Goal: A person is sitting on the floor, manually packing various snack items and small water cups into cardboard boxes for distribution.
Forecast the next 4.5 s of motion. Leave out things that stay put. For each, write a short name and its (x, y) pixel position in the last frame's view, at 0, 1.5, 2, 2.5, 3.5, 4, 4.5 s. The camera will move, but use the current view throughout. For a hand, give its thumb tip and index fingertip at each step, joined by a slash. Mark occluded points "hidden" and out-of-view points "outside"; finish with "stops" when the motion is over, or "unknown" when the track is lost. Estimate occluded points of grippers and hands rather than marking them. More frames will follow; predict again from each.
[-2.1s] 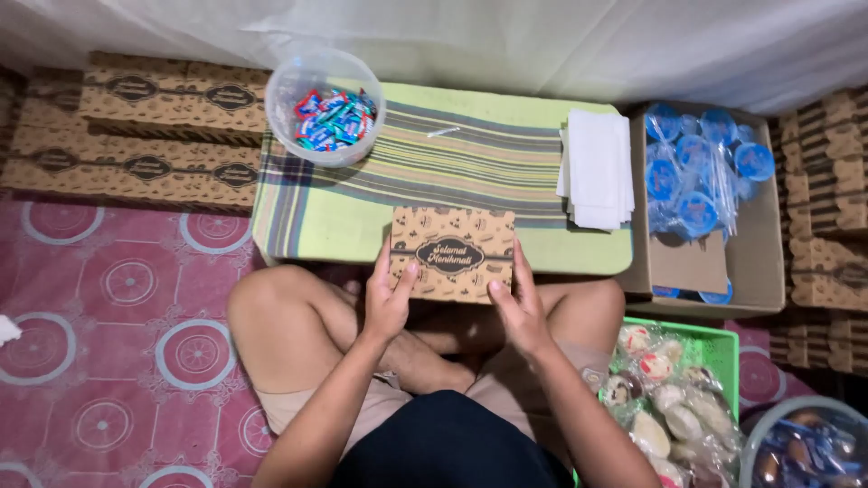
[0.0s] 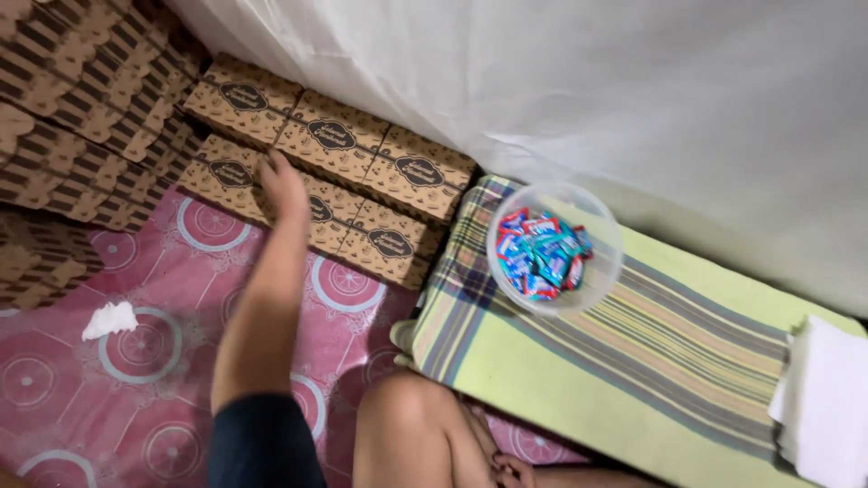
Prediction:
brown printed snack box: outside outside outside outside (688, 396) (671, 407) (721, 443)
right hand: (490, 476)/(496, 460) outside outside outside outside/(771, 463) outside (808, 452)/(861, 455)

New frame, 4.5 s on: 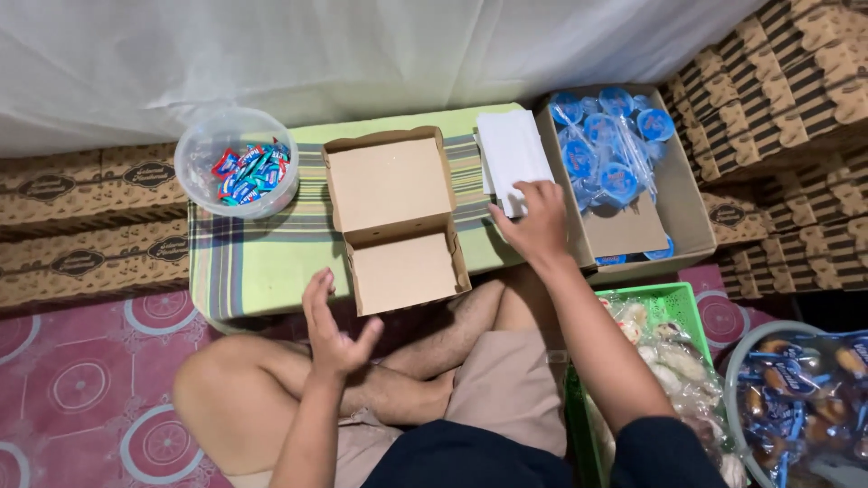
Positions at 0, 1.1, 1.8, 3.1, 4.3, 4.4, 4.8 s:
brown printed snack box: (399, 230) (399, 230) (399, 230) (395, 215) stops
white paper napkin: (515, 159) (428, 298) (428, 302) (404, 254) (383, 264) (384, 266) (398, 259)
left hand: (380, 317)/(329, 272) (420, 334)/(414, 316) (408, 371)/(394, 361) (353, 236)/(389, 191) (371, 193)/(379, 172) (372, 196)/(381, 175) (375, 206)/(387, 176)
right hand: (495, 208)/(515, 188) (494, 320)/(495, 305) (475, 316)/(477, 310) (390, 310)/(402, 279) (368, 273)/(406, 240) (367, 281)/(406, 247) (366, 315)/(406, 285)

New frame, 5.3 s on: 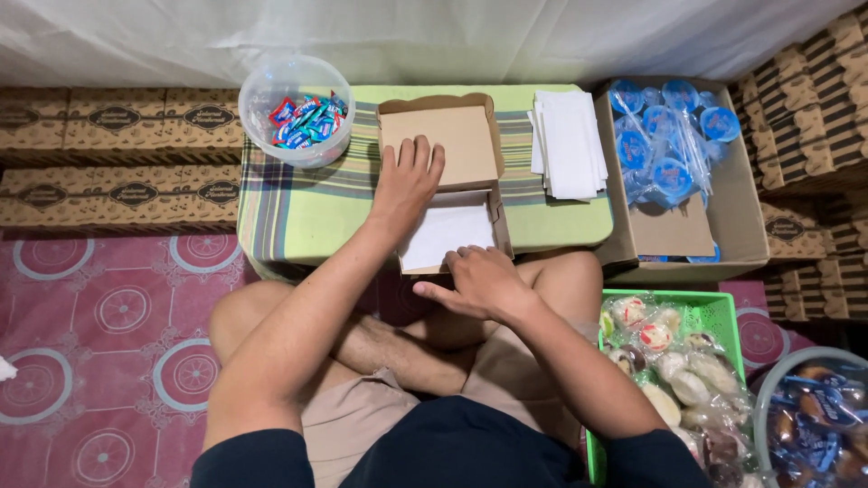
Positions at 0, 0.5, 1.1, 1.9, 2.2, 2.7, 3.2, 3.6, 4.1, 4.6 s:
water cup with blue lid: (670, 179) (670, 179) (670, 179) (670, 179) (670, 179) (681, 180) (704, 218) (637, 242) (533, 238) (429, 240)
left hand: (416, 185)/(436, 146) (454, 205)/(466, 196) (414, 207)/(413, 187) (441, 287)/(389, 225) (439, 281)/(391, 225) stops
right hand: (419, 284)/(456, 273) (420, 289)/(455, 271) (473, 263)/(492, 228) (651, 234)/(672, 227) (666, 211)/(691, 197) (664, 199)/(707, 183) (729, 216)/(727, 212) (619, 258)/(631, 204) (512, 264)/(534, 193) (421, 230)/(443, 200)

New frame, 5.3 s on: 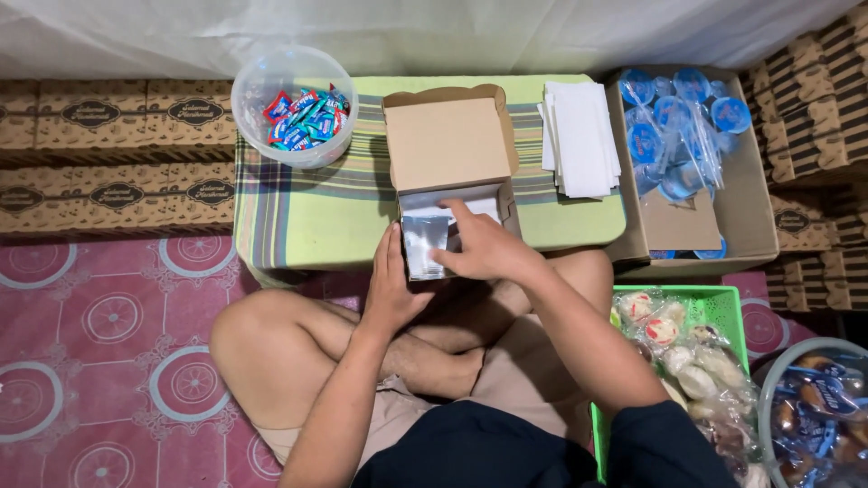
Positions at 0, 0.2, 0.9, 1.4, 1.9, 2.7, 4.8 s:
thin wrapped straw: hidden hidden hidden hidden (673, 165) (619, 185) hidden
left hand: (439, 284)/(397, 226) (438, 284)/(397, 227) (440, 285)/(396, 226) (445, 304)/(390, 228) (428, 297)/(387, 224) (441, 289)/(388, 227) (338, 340)/(330, 304)
right hand: (437, 251)/(443, 205) (447, 251)/(446, 205) (437, 215)/(433, 213) (646, 163)/(650, 164) (662, 173)/(677, 169) (625, 184)/(615, 181) (847, 416)/(866, 414)

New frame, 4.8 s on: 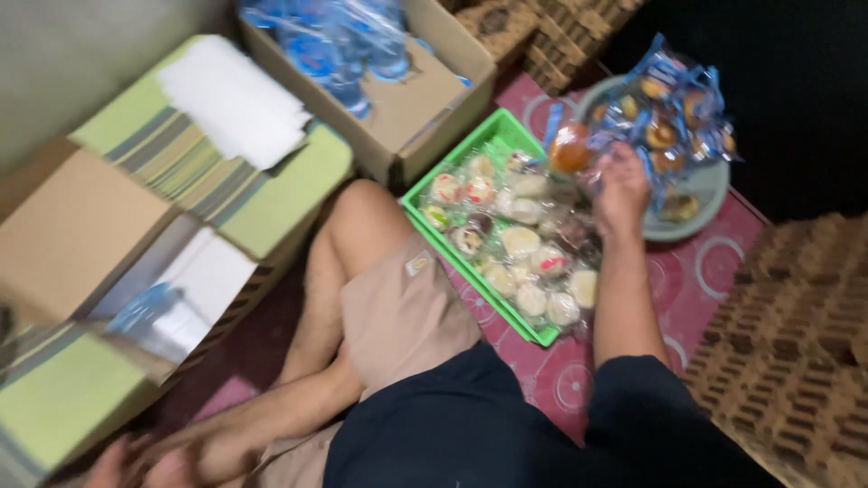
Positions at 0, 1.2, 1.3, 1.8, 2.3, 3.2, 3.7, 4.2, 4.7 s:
wrapped vanilla bun: (572, 146) (264, 421) (259, 427) (255, 435) (241, 463) (245, 467) (260, 433) (237, 391) (235, 408)
left hand: (198, 465)/(157, 447) (206, 449)/(223, 424) (194, 462)/(217, 441) (199, 462)/(216, 456) (222, 466)/(203, 460) outside (186, 452)/(192, 449) (236, 438)/(222, 424) (254, 466)/(164, 447)
right hand: (606, 157)/(616, 144) (300, 385)/(295, 377) (300, 383)/(296, 376) (294, 379)/(297, 386) (254, 424)/(250, 422) (283, 434)/(291, 427) (295, 423)/(270, 390) (292, 393)/(264, 351) (303, 412)/(270, 366)

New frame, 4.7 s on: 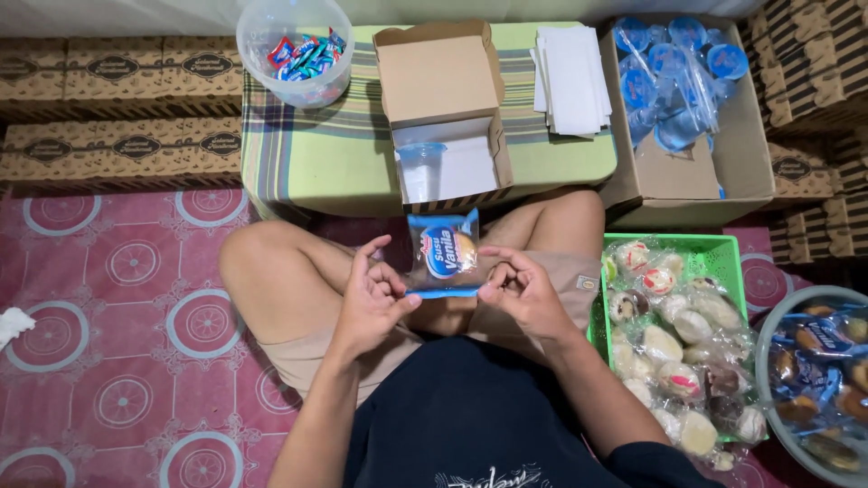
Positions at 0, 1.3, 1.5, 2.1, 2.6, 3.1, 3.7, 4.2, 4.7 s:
wrapped vanilla bun: (443, 253) (446, 294) (462, 293) (453, 271) (459, 270) (474, 162) (474, 160) (472, 168) (474, 161)
left hand: (419, 299)/(385, 238) (414, 254)/(419, 262) (454, 282)/(453, 281) (448, 274)/(428, 233) (430, 251)/(431, 249) (449, 131)/(435, 115) (451, 153)/(451, 128) (454, 199)/(449, 152) (471, 185)/(465, 135)
right hand: (480, 295)/(483, 249) (501, 303)/(503, 280) (490, 326)/(488, 253) (489, 271)/(486, 241) (506, 239)/(501, 242) (514, 125)/(527, 105) (503, 149)/(505, 130) (491, 186)/(495, 152) (495, 185)/(487, 144)

